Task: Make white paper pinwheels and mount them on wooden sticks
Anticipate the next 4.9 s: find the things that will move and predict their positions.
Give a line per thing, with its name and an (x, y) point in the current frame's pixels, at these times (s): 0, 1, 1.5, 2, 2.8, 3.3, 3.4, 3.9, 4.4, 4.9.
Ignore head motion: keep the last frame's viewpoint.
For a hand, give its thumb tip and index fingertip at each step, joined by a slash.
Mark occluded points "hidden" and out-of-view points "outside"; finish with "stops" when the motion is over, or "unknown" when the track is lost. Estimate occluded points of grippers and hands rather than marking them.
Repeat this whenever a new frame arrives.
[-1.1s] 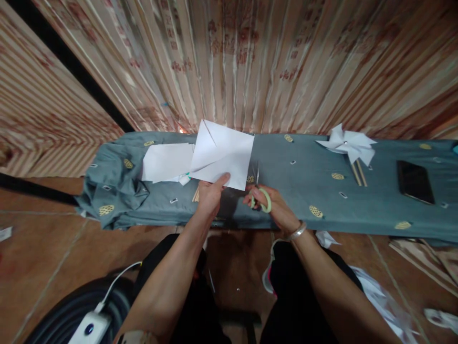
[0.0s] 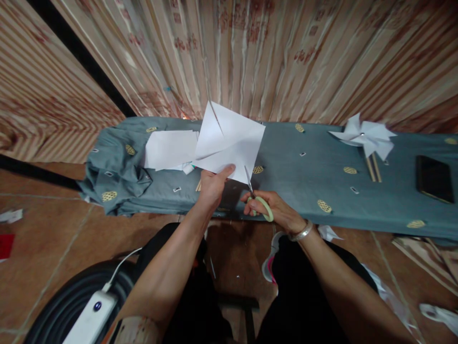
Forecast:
white paper square with diagonal slits: (229, 143) (229, 142) (230, 141) (228, 141) (226, 144) (229, 145) (231, 146) (242, 151) stops
left hand: (238, 166)/(231, 157) (237, 165)/(230, 159) (236, 164)/(229, 159) (236, 164)/(229, 159) (236, 164)/(228, 158) (238, 166)/(229, 155) (239, 167)/(231, 155) (246, 175)/(238, 166) stops

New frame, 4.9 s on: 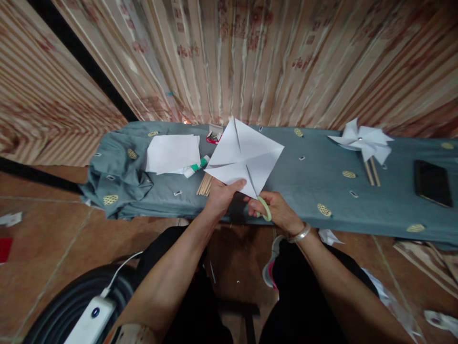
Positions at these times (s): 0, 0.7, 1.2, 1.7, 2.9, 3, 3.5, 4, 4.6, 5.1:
white paper square with diagonal slits: (244, 158) (241, 158) (239, 158) (239, 158) (262, 184) (263, 179) (254, 162) (239, 148) (226, 141) (237, 146)
green-handled scissors: (259, 198) (258, 198) (258, 198) (259, 202) (299, 179) (301, 176) (288, 164) (276, 170) (248, 196) (252, 192)
left hand: (248, 181)/(240, 173) (248, 180)/(239, 167) (247, 179)/(239, 168) (246, 179)/(238, 166) (255, 191)/(254, 187) (248, 178)/(253, 179) (262, 175)/(254, 172) (247, 158)/(238, 150) (235, 152)/(227, 151) (243, 157)/(234, 150)
right hand: (245, 205)/(249, 210) (243, 206)/(246, 207) (243, 207)/(245, 206) (244, 209)/(243, 209) (282, 185)/(283, 179) (283, 182)/(285, 177) (272, 165)/(274, 163) (264, 167)/(261, 169) (239, 197)/(236, 201) (242, 195)/(238, 197)

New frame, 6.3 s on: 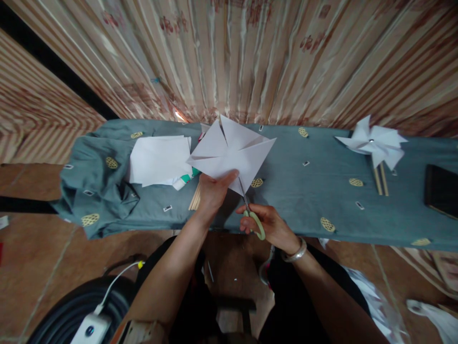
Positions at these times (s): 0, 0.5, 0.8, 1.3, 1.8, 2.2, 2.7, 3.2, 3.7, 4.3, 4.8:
white paper square with diagonal slits: (231, 155) (230, 154) (229, 153) (228, 155) (228, 155) (228, 154) (240, 161) (242, 162) stops
left hand: (238, 171)/(230, 171) (237, 170)/(230, 168) (237, 170)/(229, 169) (233, 171)/(226, 176) (232, 171)/(226, 175) (232, 172)/(226, 175) (240, 180)/(233, 175) (242, 182)/(235, 174) (243, 183)/(238, 175) stops
right hand: (236, 222)/(236, 215) (236, 220)/(236, 216) (235, 220)/(237, 217) (235, 220)/(238, 217) (235, 220)/(238, 219) (235, 220)/(237, 219) (238, 215)/(239, 213) (238, 215)/(240, 203) (239, 214)/(243, 206) (238, 214)/(243, 208) (238, 213)/(245, 210)

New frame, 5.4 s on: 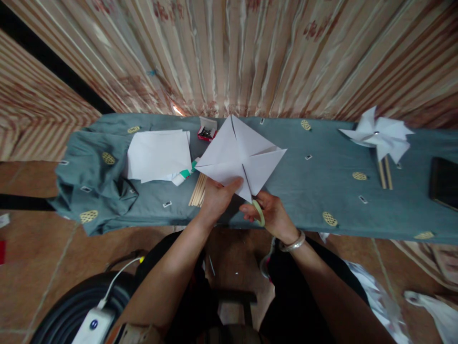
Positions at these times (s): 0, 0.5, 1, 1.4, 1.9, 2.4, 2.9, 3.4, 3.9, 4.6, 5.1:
white paper square with diagonal slits: (240, 158) (240, 158) (221, 157) (239, 173) (257, 182) (250, 180) stops
green-handled scissors: (253, 201) (253, 203) (263, 223) (298, 189) (302, 177) (306, 177) stops
left hand: (242, 178)/(236, 170) (241, 177)/(236, 170) (229, 172)/(224, 167) (242, 184)/(234, 167) (249, 192)/(244, 186) (243, 203)/(251, 190) unknown
right hand: (238, 209)/(243, 203) (237, 210)/(241, 200) (253, 239)/(251, 218) (294, 201)/(300, 187) (303, 181)/(305, 178) (265, 173)/(263, 174) (268, 174)/(264, 174) (282, 172)/(277, 170) (264, 179)/(258, 177) stops

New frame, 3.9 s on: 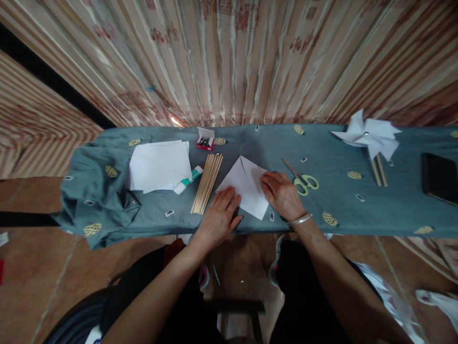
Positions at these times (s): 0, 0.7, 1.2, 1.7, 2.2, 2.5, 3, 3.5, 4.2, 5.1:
green and white glue stick: (188, 180) (188, 180) (189, 181) (210, 185) (252, 189) (263, 187) (260, 186) (263, 185) (251, 187) (241, 179)
white glue stick cap: hidden hidden hidden hidden hidden hidden hidden hidden (253, 200) (277, 164)
left hand: (241, 216)/(240, 198) (213, 197)/(214, 187) (185, 191)/(186, 180) (208, 197)/(205, 187) (235, 199)/(234, 190) (226, 190)/(225, 177) (225, 189)/(226, 177) (220, 189)/(227, 173) (250, 182)/(246, 173) (235, 173)/(232, 169)
right hand: (263, 183)/(257, 181) (263, 184)/(257, 183) (263, 184)/(257, 182) (260, 183)/(255, 179) (250, 187)/(246, 186) (255, 186)/(257, 191) (252, 185)/(258, 194) (255, 185)/(256, 191) (249, 204)/(245, 194) (272, 168)/(273, 156)

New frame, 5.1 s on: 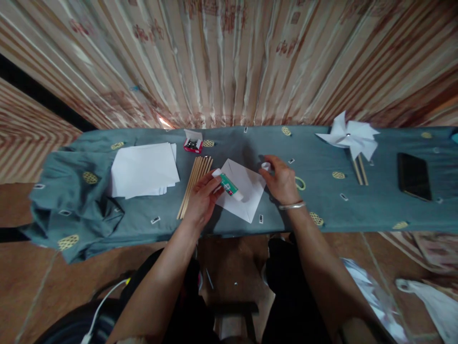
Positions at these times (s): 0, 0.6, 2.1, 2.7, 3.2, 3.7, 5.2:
green and white glue stick: (228, 184) (231, 180) (254, 182) stops
white glue stick cap: (266, 166) (258, 164) (255, 169) stops
left hand: (223, 177)/(220, 172) (227, 172)/(225, 168) (246, 217)/(246, 199) stops
right hand: (261, 170)/(262, 159) (258, 166)/(255, 161) (247, 184)/(250, 183) (243, 185)/(246, 185) (242, 188)/(246, 188) (244, 187)/(249, 188) (242, 184)/(246, 185)

